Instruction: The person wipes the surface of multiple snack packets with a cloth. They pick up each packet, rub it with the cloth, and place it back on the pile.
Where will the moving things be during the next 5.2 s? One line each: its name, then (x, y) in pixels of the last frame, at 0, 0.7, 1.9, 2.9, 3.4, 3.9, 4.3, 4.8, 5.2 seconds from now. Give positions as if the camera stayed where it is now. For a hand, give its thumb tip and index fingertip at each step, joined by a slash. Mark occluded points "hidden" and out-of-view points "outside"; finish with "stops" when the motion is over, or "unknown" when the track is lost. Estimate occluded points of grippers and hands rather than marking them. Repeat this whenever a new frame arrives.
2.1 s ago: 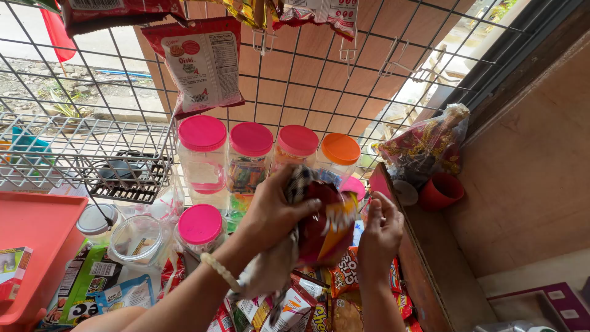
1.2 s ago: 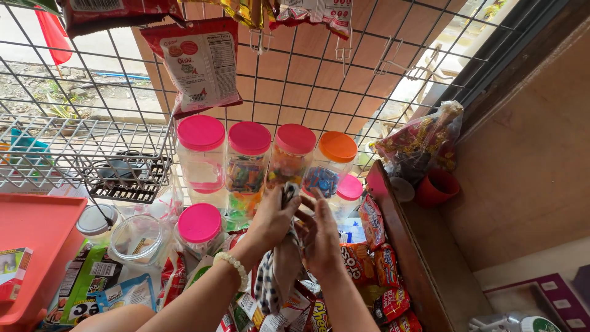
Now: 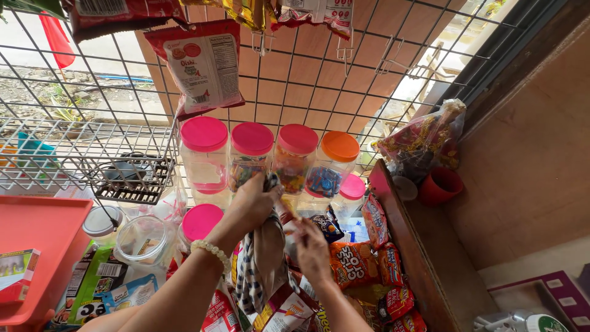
checkered cloth: (260, 258) (281, 164) (268, 215) (287, 165) (261, 230) (263, 260) (257, 221) (249, 235) (269, 225)
maroon Nova snack packet: (290, 235) (319, 224) (296, 173) (312, 216) (307, 218) (330, 212) (313, 166) (298, 172) (316, 226)
left hand: (280, 186)/(268, 185) (299, 182)/(294, 162) (334, 219)/(341, 181) (294, 170)/(285, 135) (273, 156)/(269, 136) (313, 203)/(311, 167) (331, 222)/(336, 183) (329, 209)/(323, 176) (286, 162)/(278, 136)
right hand: (296, 232)/(294, 222) (349, 214)/(327, 215) (349, 200)/(321, 184) (352, 206)/(318, 186) (364, 197)/(325, 184) (377, 177)/(348, 174) (347, 195)/(324, 183) (341, 209)/(329, 194) (365, 204)/(346, 196)

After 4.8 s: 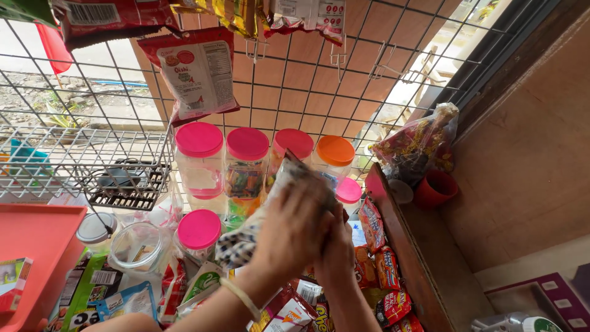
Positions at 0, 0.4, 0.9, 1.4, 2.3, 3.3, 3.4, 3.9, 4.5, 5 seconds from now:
checkered cloth: (244, 240) (264, 229) (288, 174) (290, 206) (315, 186) (254, 230) (292, 166) (294, 169) (273, 153) (291, 171)
maroon Nova snack packet: (293, 175) (312, 229) (313, 203) (320, 209) (315, 195) (308, 190) (322, 213) (320, 214) (306, 219) (313, 200)
left hand: (324, 212)/(318, 179) (281, 166)/(273, 140) (308, 192)/(294, 154) (306, 184)/(287, 146) (327, 214)/(331, 190) (326, 215)/(332, 188) (301, 185)/(304, 163) (305, 187)/(304, 163) (283, 164)/(277, 141) (308, 199)/(293, 149)
right hand: (337, 212)/(325, 197) (360, 207)/(341, 199) (350, 196)/(353, 190) (348, 206)/(329, 189) (363, 202)/(335, 176) (368, 198)/(339, 169) (366, 202)/(337, 172) (360, 200)/(329, 174) (361, 201)/(327, 181) (345, 200)/(344, 186)

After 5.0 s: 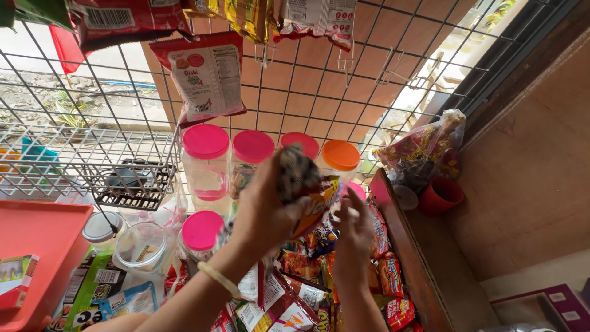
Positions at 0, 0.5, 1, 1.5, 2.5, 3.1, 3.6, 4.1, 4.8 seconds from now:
checkered cloth: (293, 175) (283, 208) (280, 167) (272, 201) (318, 186) (319, 187) (323, 208) (266, 252) (235, 257)
maroon Nova snack packet: (315, 205) (317, 211) (307, 227) (313, 228) (332, 209) (330, 231) (331, 237) (306, 225) (293, 230)
left hand: (310, 204)/(296, 153) (302, 183)/(281, 146) (293, 184)/(291, 159) (279, 164)/(276, 150) (317, 214)/(319, 177) (313, 215)/(323, 187) (320, 232)/(333, 201) (275, 208)/(269, 186) (232, 269)/(211, 240)
right hand: (347, 205)/(346, 191) (344, 208)/(328, 188) (339, 216)/(319, 191) (367, 208)/(342, 189) (358, 204)/(337, 191) (345, 224)/(335, 202) (354, 220)/(337, 205) (344, 213)/(333, 212) (320, 223)/(308, 203)

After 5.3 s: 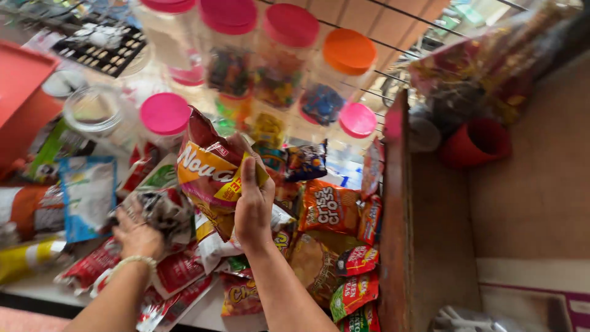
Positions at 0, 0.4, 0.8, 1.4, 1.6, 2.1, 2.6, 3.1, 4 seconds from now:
checkered cloth: (164, 212) (138, 234) (126, 232) (326, 182) (332, 178) (305, 183) (332, 182) (295, 204) (328, 202)
maroon Nova snack packet: (214, 175) (247, 141) (302, 157) (353, 186) (350, 190) (346, 194) (349, 204) (337, 214) (347, 206)
left hand: (156, 228)/(147, 199) (152, 255)/(138, 226) (127, 245)/(94, 216) (326, 174)/(318, 141) (335, 176)/(327, 143) (305, 185)/(306, 150) (335, 194)/(339, 162) (303, 175)/(301, 145) (331, 195)/(332, 181)
right hand: (250, 160)/(234, 142) (295, 130)/(279, 124) (351, 145)/(337, 134) (376, 167)/(349, 148) (373, 179)/(348, 161) (393, 178)/(364, 158) (378, 181)/(348, 165) (373, 182)/(338, 175) (389, 184)/(355, 169)

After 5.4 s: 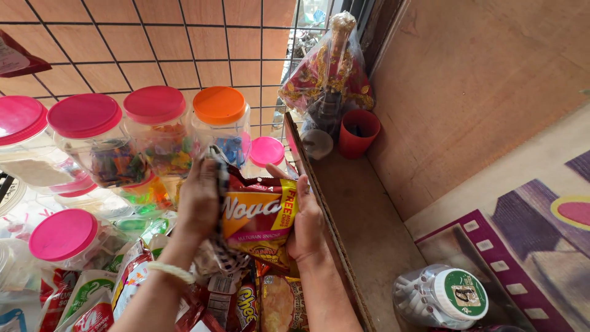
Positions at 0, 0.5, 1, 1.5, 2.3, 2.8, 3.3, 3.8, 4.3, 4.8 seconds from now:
checkered cloth: (219, 226) (224, 226) (229, 199) (237, 187) (218, 235) (85, 215) (93, 217) (103, 219) (172, 270) (212, 265)
maroon Nova snack packet: (258, 214) (251, 188) (275, 177) (274, 160) (270, 197) (269, 322) stops
maroon Nova snack packet: (191, 309) (191, 309) (191, 309) (191, 309) (191, 309) (191, 309) (180, 327) (230, 262) (237, 257) (229, 268)
left hand: (208, 161)/(212, 150) (250, 202)/(230, 174) (276, 220)/(254, 174) (291, 195)/(283, 161) (190, 184)/(202, 182) outside unknown
right hand: (307, 174)/(270, 167) (277, 180)/(289, 165) (296, 190)/(282, 184) (310, 184)/(282, 168) (321, 171)/(295, 157) (270, 223)/(279, 199) outside/(221, 313) (275, 230)/(275, 226) (280, 223)/(283, 223) (274, 230)/(281, 231)

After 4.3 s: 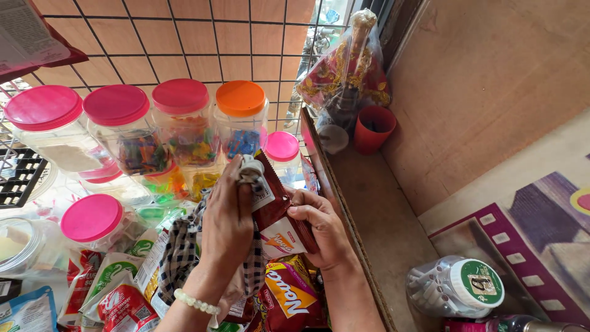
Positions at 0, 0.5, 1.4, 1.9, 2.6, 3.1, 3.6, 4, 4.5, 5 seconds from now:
checkered cloth: (194, 249) (229, 247) (201, 240) (217, 214) (212, 221) (217, 227) (224, 236) (217, 221) (223, 251) (230, 266)
maroon Nova snack packet: (275, 217) (267, 227) (269, 175) (278, 191) (307, 196) (319, 199) (309, 180) (323, 200) (333, 191) (343, 190)
left hand: (249, 187)/(239, 157) (243, 182)/(236, 161) (271, 233)/(272, 199) (217, 202)/(218, 184) (290, 197)/(289, 171) (294, 204)/(297, 178) (308, 214)/(310, 189) (279, 173)/(277, 153) (287, 215)/(274, 183) (297, 254)/(304, 231)
right hand: (294, 209)/(297, 209) (288, 216)/(295, 217) (284, 194)/(273, 178) (325, 181)/(296, 168) (337, 185)/(303, 166) (337, 182)/(304, 163) (341, 183)/(307, 159) (340, 182)/(304, 161) (392, 194)/(361, 166) (411, 201)/(384, 170)

